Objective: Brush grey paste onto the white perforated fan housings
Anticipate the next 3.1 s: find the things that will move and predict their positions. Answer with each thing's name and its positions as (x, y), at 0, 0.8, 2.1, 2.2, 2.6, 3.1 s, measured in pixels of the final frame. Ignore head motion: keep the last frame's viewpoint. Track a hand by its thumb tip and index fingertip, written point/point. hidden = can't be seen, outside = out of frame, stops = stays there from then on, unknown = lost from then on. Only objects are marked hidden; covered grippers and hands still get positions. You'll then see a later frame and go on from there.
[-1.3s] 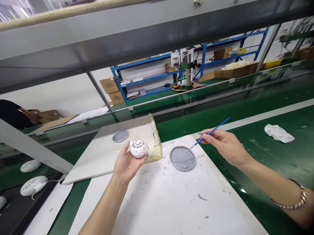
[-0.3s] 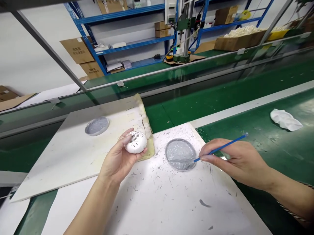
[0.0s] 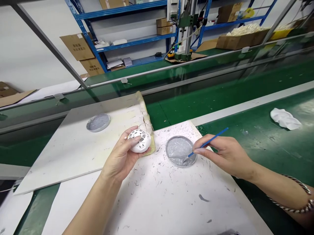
blue paintbrush: (206, 144) (203, 136) (222, 155) (222, 174) (222, 189) (230, 172)
white perforated fan housing: (139, 140) (149, 151) (164, 172) (164, 172) (164, 172) (172, 194)
left hand: (141, 136)/(138, 128) (147, 138)/(149, 139) (158, 146)/(164, 154) (159, 146)/(163, 155) (159, 146)/(165, 156) (165, 152)/(181, 175)
right hand: (195, 149)/(194, 151) (202, 130)/(205, 134) (197, 158)/(200, 160) (201, 174)/(194, 178) (212, 195)/(202, 190) (209, 174)/(201, 177)

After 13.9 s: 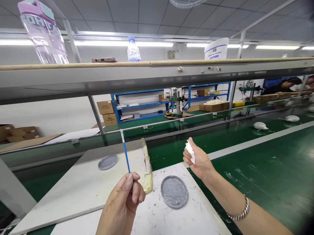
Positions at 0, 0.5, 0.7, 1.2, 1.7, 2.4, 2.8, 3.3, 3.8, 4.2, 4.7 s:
blue paintbrush: (128, 166) (129, 166) (130, 166) (128, 163) (137, 170) (187, 217) (206, 190) (178, 154) (175, 160) stops
crumpled white tissue: (190, 152) (179, 146) (187, 149) (190, 147) (211, 156) (236, 166) stops
left hand: (132, 172)/(139, 179) (132, 171)/(139, 176) (133, 171)/(141, 176) (132, 173)/(139, 178) (139, 179)/(148, 185) (187, 221)/outside (166, 202)/(171, 203) (135, 193)/(136, 192) (136, 194)/(137, 194) stops
right hand: (186, 138)/(191, 149) (184, 144)/(181, 142) (184, 143)/(184, 145) (185, 140)/(190, 147) unknown

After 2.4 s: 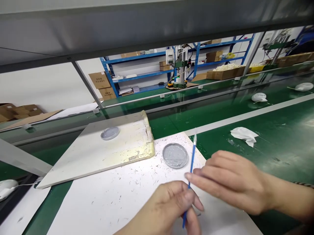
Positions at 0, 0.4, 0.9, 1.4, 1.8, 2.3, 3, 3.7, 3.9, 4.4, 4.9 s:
blue paintbrush: (190, 180) (214, 156) (181, 123) (177, 128) (178, 129) (178, 130) (176, 131) (174, 132) (175, 128) (183, 126) (190, 130)
left hand: (191, 185)/(199, 206) (168, 167)/(172, 166) (137, 159)/(138, 158) stops
right hand: (213, 181)/(188, 174) (206, 155)/(192, 148) (177, 125)/(177, 127) (175, 131)/(173, 135) (176, 132)/(173, 135) (176, 133)/(174, 136) (175, 135)/(176, 138) (172, 133)/(174, 136) (170, 128)/(175, 130) (181, 123)/(183, 125) (189, 126)/(190, 128)

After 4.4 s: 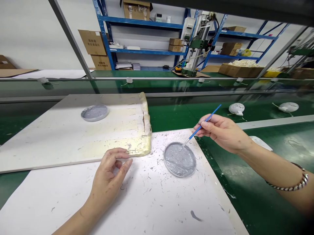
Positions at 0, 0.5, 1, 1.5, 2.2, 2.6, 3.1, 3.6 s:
blue paintbrush: (202, 126) (208, 133) (205, 142) (204, 144) (200, 139) (209, 143) (222, 145) (214, 153)
white perforated fan housing: (236, 108) (236, 108) (236, 108) (236, 108) (236, 108) (236, 108) (236, 108) (220, 108)
left hand: (129, 161)/(129, 159) (129, 160)/(129, 159) (129, 160)/(128, 159) (129, 160)/(128, 159) (129, 160)/(129, 159) (129, 160)/(128, 158) (173, 109)/(172, 107) (210, 110)/(209, 108)
right hand: (201, 121)/(199, 124) (210, 127)/(207, 130) (203, 142)/(198, 143) (201, 142)/(199, 144) (201, 135)/(199, 137) (207, 137)/(209, 142) (229, 140)/(218, 143) (214, 148)/(206, 152)

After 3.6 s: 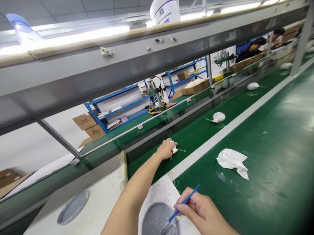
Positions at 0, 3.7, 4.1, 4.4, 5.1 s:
blue paintbrush: (182, 207) outside outside outside outside
white perforated fan housing: (173, 148) outside outside outside outside
left hand: (177, 144)/(176, 141) outside outside outside outside
right hand: (176, 203)/(177, 208) outside outside outside outside

